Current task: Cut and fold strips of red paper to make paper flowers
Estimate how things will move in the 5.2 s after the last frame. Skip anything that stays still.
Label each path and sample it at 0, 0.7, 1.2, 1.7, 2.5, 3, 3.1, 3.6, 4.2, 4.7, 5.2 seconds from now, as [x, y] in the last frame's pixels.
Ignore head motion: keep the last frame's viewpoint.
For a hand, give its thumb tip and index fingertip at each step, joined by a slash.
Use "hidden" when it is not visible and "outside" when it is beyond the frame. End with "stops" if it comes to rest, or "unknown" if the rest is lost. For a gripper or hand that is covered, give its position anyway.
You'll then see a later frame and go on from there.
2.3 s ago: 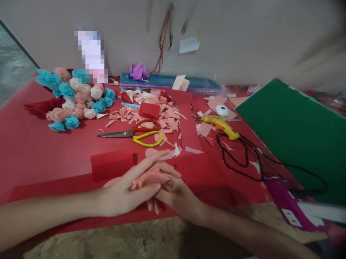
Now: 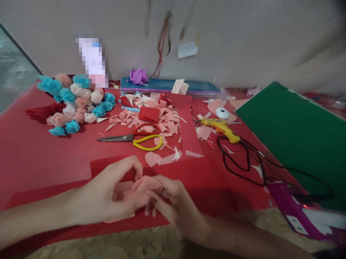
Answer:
stack of pink paper petals: [143, 188] [125, 231] outside [94, 248] [91, 244] [90, 230] [92, 225] [102, 208] [106, 202] stops
right hand: [144, 193]/[139, 195] [160, 159]/[158, 158] [163, 159]/[159, 158] [161, 156]/[159, 156] [112, 199]/[113, 201] [117, 180]/[112, 189] [112, 196]/[107, 207] [118, 194]/[121, 206] [116, 192]/[118, 199] [121, 187]/[119, 198] [121, 194]/[116, 187]

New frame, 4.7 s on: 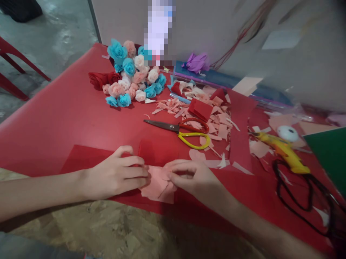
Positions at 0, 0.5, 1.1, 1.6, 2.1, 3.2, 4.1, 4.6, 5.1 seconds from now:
small pink paper petal: [197, 155] [197, 155] [197, 155] [197, 155] [179, 175] [160, 185] hidden hidden hidden
left hand: [144, 179]/[151, 179] [142, 186]/[150, 186] [140, 190]/[149, 188] [143, 188]/[156, 185] [136, 183]/[155, 186] [123, 188]/[150, 194] [118, 195]/[155, 199] [123, 200]/[152, 203] [120, 199]/[153, 200]
right hand: [169, 174]/[167, 184] [172, 181]/[158, 171] [194, 166]/[189, 160] [199, 159]/[199, 156] [192, 175]/[181, 173] [153, 188]/[152, 186] [170, 173]/[163, 177] [171, 181]/[158, 171] [170, 185]/[161, 175]

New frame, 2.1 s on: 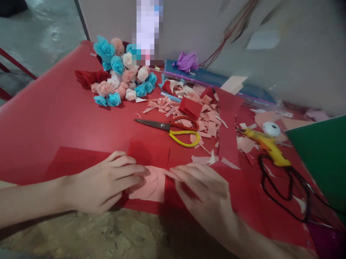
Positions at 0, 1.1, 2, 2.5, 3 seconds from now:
small pink paper petal: [169, 173] [148, 184] hidden hidden hidden
left hand: [125, 184]/[145, 186] [111, 190]/[139, 195] [106, 197]/[143, 199] [111, 202]/[140, 204] [108, 201]/[142, 200]
right hand: [181, 173]/[171, 171] [141, 188]/[139, 186] [159, 172]/[152, 176] [161, 180]/[148, 170] [160, 184]/[151, 174]

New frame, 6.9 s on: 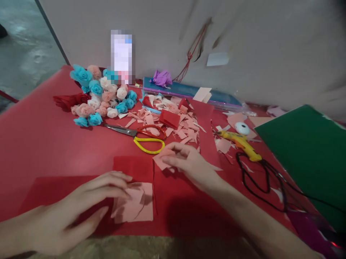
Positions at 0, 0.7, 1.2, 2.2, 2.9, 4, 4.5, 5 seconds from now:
small bunch of pink petals: [164, 160] [143, 166] [148, 169] [147, 170] [145, 175] [149, 170] [148, 174] [133, 195]
left hand: [103, 202]/[131, 197] [131, 160]/[134, 160] [144, 160]/[150, 151] [152, 162]/[144, 161] [146, 162]/[144, 169] [146, 166]/[148, 170] [148, 172]/[148, 173] [123, 191]/[130, 182]
right hand: [161, 157]/[162, 156] [148, 169]/[144, 166] [147, 169]/[140, 163] [150, 168]/[143, 166] [144, 176]/[136, 166] [153, 174]/[141, 154] [154, 177]/[147, 172] [142, 194]/[136, 182]

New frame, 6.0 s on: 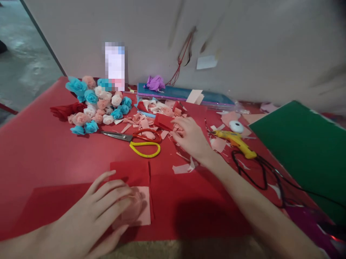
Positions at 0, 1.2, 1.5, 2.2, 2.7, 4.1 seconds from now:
red and yellow scissors: [131, 138] [131, 138] [131, 138] [131, 138] [131, 138] [148, 131]
small folded red paper: [164, 122] [182, 158] [179, 166] [129, 213] [133, 222] hidden
wide folded red paper: [130, 175] [134, 188] [141, 208] [143, 195] [143, 194] [142, 207]
left hand: [116, 215]/[139, 199] [123, 199]/[131, 181] [129, 229]/[136, 213] [118, 235]/[118, 232] [117, 245]/[138, 221] [132, 246]/[148, 205]
right hand: [173, 132]/[168, 125] [195, 164]/[182, 156] [194, 174]/[182, 165] [142, 227]/[127, 210] [124, 245]/[124, 212] [168, 141]/[154, 133]

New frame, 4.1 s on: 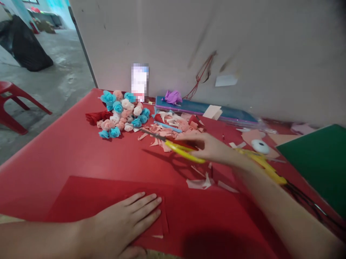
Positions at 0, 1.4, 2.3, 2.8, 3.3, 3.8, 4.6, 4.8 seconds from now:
red and yellow scissors: [167, 141] [135, 159] stops
pile of pink paper scraps: [178, 129] [181, 137] [185, 134] [180, 132] [181, 130] stops
left hand: [145, 252]/[161, 213] [148, 247]/[162, 213] [145, 249]/[163, 213] [136, 244]/[153, 215] [133, 241]/[150, 215] [137, 242]/[154, 215] stops
right hand: [185, 152]/[171, 144] [177, 129]/[173, 124] [184, 121]/[181, 119] [191, 131]/[182, 125] [192, 128]/[187, 126] unknown

